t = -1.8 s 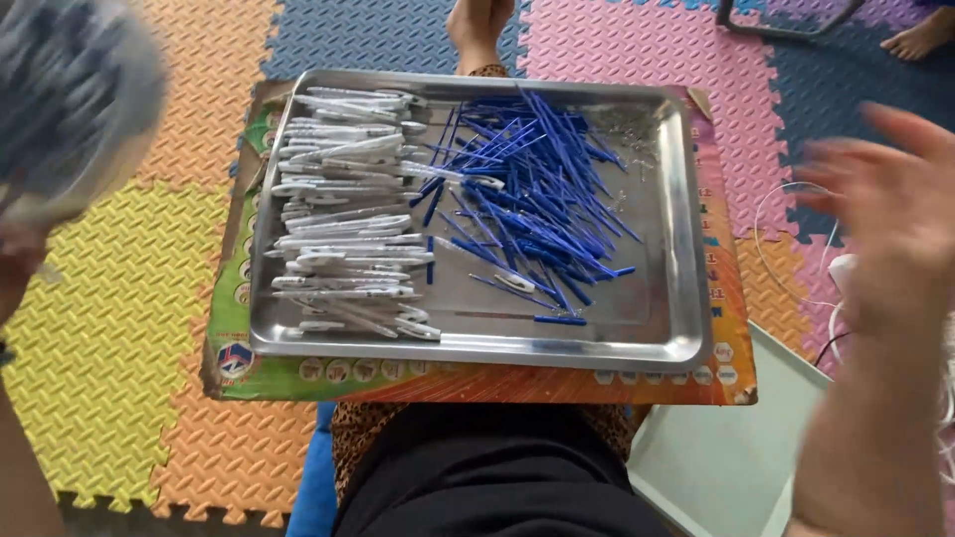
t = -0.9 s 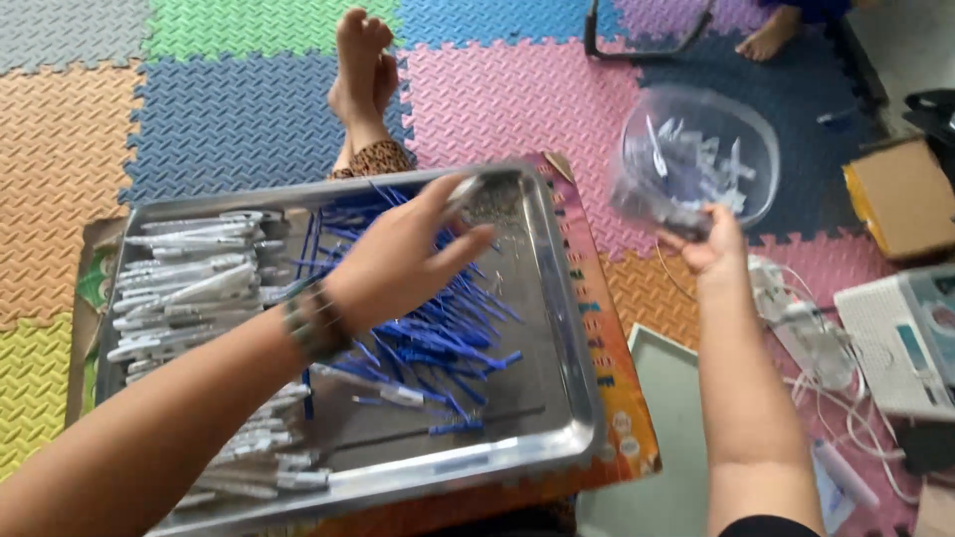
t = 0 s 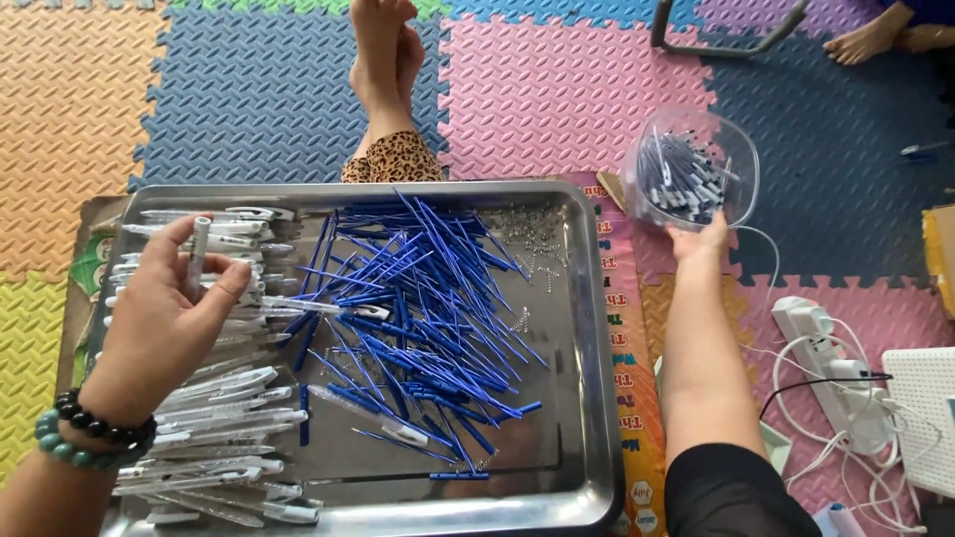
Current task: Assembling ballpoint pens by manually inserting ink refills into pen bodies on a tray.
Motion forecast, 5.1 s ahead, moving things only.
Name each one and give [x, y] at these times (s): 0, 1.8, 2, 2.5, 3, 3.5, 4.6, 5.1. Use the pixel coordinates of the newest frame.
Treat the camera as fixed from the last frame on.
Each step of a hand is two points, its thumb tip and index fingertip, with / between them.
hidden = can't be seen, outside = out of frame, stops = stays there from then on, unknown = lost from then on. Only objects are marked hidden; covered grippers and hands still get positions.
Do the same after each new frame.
clear plastic tub of pens: [689, 170] [778, 195] stops
pale green tray: [773, 447] hidden [658, 323] outside outside outside stops
white and clear pen barrel: [197, 257] outside [13, 412] hidden hidden hidden [364, 344] [351, 351]
left hand: [241, 275]/[201, 218] [37, 417]/[41, 367] [107, 509]/[91, 356] outside outside/[110, 533] [134, 509]/[137, 511] [357, 335]/[379, 292] [350, 343]/[365, 298]

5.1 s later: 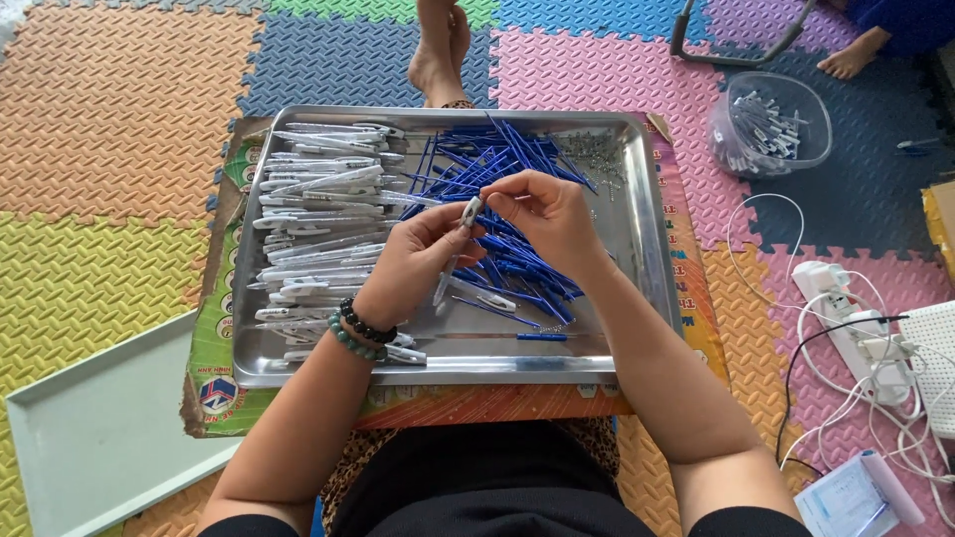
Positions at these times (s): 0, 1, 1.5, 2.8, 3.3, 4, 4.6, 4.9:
white and clear pen barrel: [460, 242] [456, 250] [467, 263] [455, 248] [474, 267] [479, 266] [478, 246] [479, 243]
blue ink refill: hidden [530, 179] [521, 193] [482, 212] [510, 205] [503, 212] [504, 201] [506, 200]
left hand: [463, 231]/[473, 203] [460, 233]/[462, 196] [477, 255]/[485, 216] [460, 240]/[459, 201] [485, 270]/[491, 221] [483, 269]/[493, 229] [470, 264]/[482, 233] [471, 262]/[485, 236]
right hand: [490, 201]/[489, 192] [577, 146]/[573, 144] [558, 154]/[553, 152] [499, 218]/[490, 208] [518, 189]/[514, 178] [506, 197]/[511, 179] [516, 185]/[518, 183] [518, 183]/[518, 188]

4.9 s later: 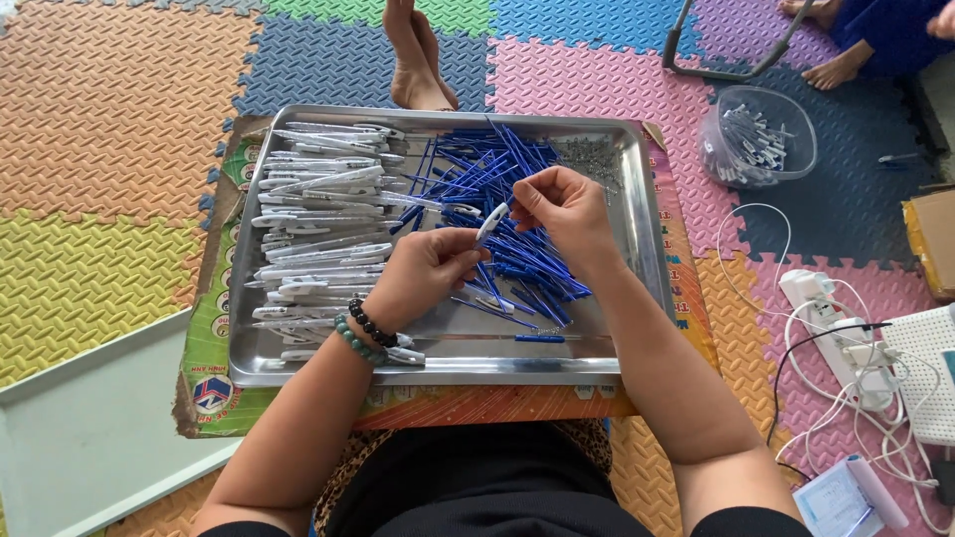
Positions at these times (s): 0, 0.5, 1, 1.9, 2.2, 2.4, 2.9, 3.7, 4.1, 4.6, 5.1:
white and clear pen barrel: [479, 243] [480, 243] [480, 244] [124, 414] hidden hidden hidden hidden hidden hidden hidden
white and clear pen barrel: [480, 298] [480, 298] [480, 298] [480, 298] [480, 298] [480, 298] [485, 299] [475, 256] [472, 256] [463, 254] [461, 249]
blue ink refill: hidden hidden hidden hidden [458, 279] [445, 276] [466, 287] [499, 304] stops
left hand: [471, 262]/[485, 237] [471, 262]/[485, 240] [473, 264]/[485, 242] [133, 415]/[117, 409] [129, 379]/[125, 381] [107, 289]/[87, 270] [471, 296]/[484, 295] [473, 257]/[482, 237] [470, 256]/[477, 234] [466, 251]/[468, 227] [463, 250]/[468, 227]
right hand: [519, 184]/[518, 189] [514, 196]/[511, 196] [512, 198]/[510, 202] [485, 240]/[479, 236] [478, 241]/[470, 240] [477, 237]/[474, 228] [499, 202]/[497, 189] [502, 204]/[507, 195] [498, 210]/[492, 205] [544, 234]/[544, 232] [516, 210]/[509, 204]

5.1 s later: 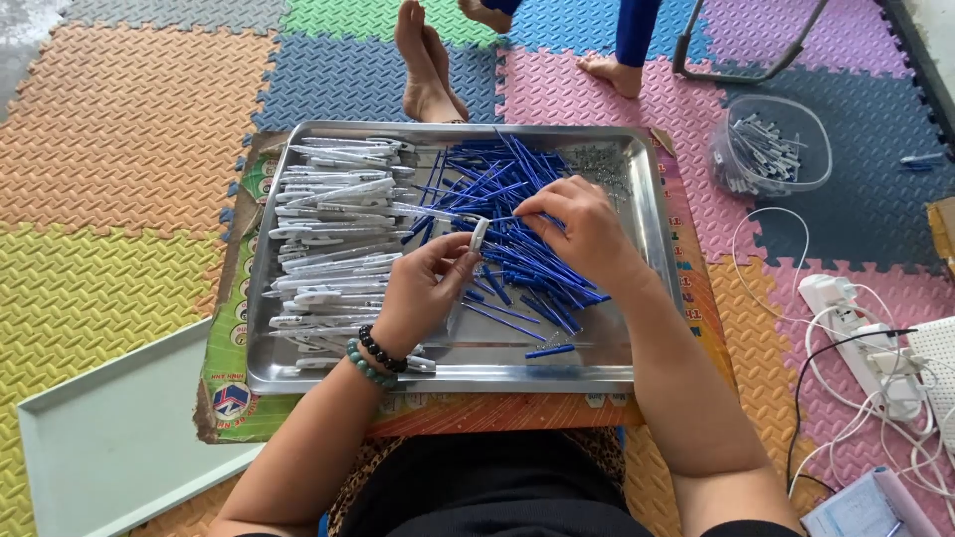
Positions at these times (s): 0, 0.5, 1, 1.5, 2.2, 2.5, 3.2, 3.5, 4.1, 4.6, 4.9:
white and clear pen barrel: [470, 257] [480, 263] [480, 260] [457, 252] [458, 254] [474, 262] [485, 272] [487, 273] [499, 290] [501, 265] [500, 265]
blue ink refill: [510, 218] [512, 226] [505, 224] [503, 217] [502, 208] [501, 204] [510, 201] [522, 199] [604, 162] [602, 168] [590, 163]
left hand: [473, 258]/[477, 235] [476, 269]/[482, 248] [476, 268]/[482, 245] [460, 260]/[437, 194] [466, 263]/[443, 200] [474, 269]/[459, 205] [484, 279]/[483, 221] [486, 283]/[489, 227] [515, 268]/[526, 257] [506, 253]/[514, 233] [504, 266]/[510, 241]
right hand: [524, 217]/[517, 212] [525, 210]/[519, 208] [513, 218]/[493, 213] [542, 223]/[543, 218] [495, 259]/[501, 252] [503, 214]/[507, 197] [504, 204]/[511, 193] [521, 184]/[531, 176] [631, 135]/[642, 132] [626, 142]/[638, 138] [614, 139]/[626, 137]

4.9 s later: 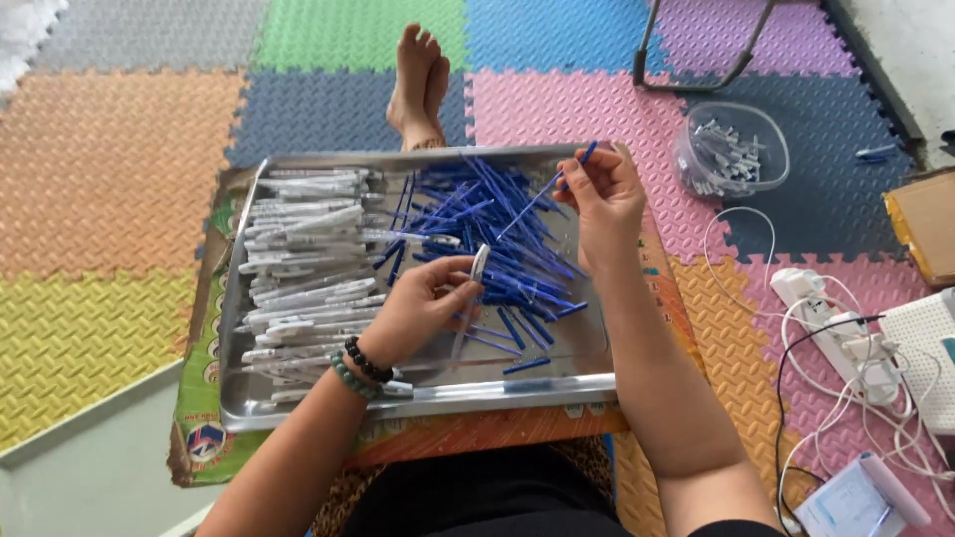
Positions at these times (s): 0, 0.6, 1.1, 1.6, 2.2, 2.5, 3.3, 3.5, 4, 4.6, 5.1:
blue ink refill: [548, 188] [555, 210] [550, 280] [544, 281] [539, 249] [528, 254] [526, 253] [534, 235] [531, 240] [566, 234] [540, 241]
left hand: [474, 292]/[480, 267] [461, 286]/[463, 259] [464, 292]/[466, 265] [467, 294]/[470, 267] [477, 309]/[483, 276] [479, 306]/[483, 258] [481, 304]/[479, 276] [480, 308]/[483, 274] [482, 314]/[490, 278] [479, 307]/[484, 270] [476, 304]/[481, 263]
right hand: [568, 165]/[579, 162] [559, 222]/[546, 212] [538, 287]/[544, 292] [532, 293]/[536, 293] [519, 251]/[517, 258] [507, 259]/[506, 266] [504, 256]/[504, 260] [511, 236]/[511, 239] [508, 244]/[507, 246] [543, 237]/[541, 234] [570, 228]/[569, 226]

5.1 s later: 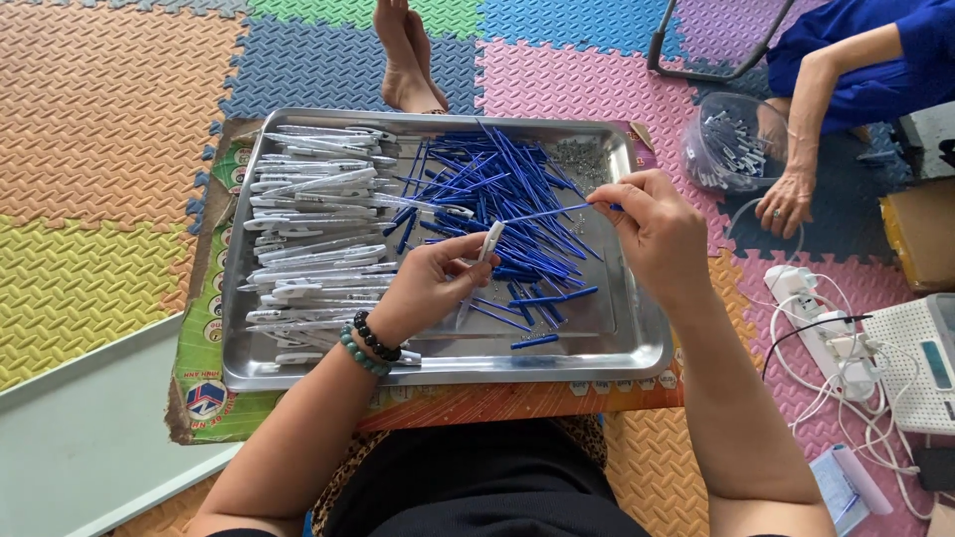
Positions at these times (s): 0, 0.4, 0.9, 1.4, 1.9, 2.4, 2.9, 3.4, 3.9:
blue ink refill: [560, 212] [552, 219] [523, 204] [497, 206] [497, 193] [491, 200] [513, 204] [509, 207] [508, 213]
left hand: [486, 272]/[493, 231] [488, 286]/[503, 249] [481, 274]/[492, 236] [478, 263]/[487, 231] [472, 259]/[477, 224] [471, 264]/[478, 222] [472, 276]/[483, 234] stops
right hand: [592, 200]/[592, 198] [581, 187]/[569, 194] [527, 182]/[520, 185] [495, 199]/[497, 194] [509, 196]/[499, 186] [505, 206]/[497, 194] [506, 214]/[509, 193] [512, 210]/[519, 192] [514, 208]/[516, 196]

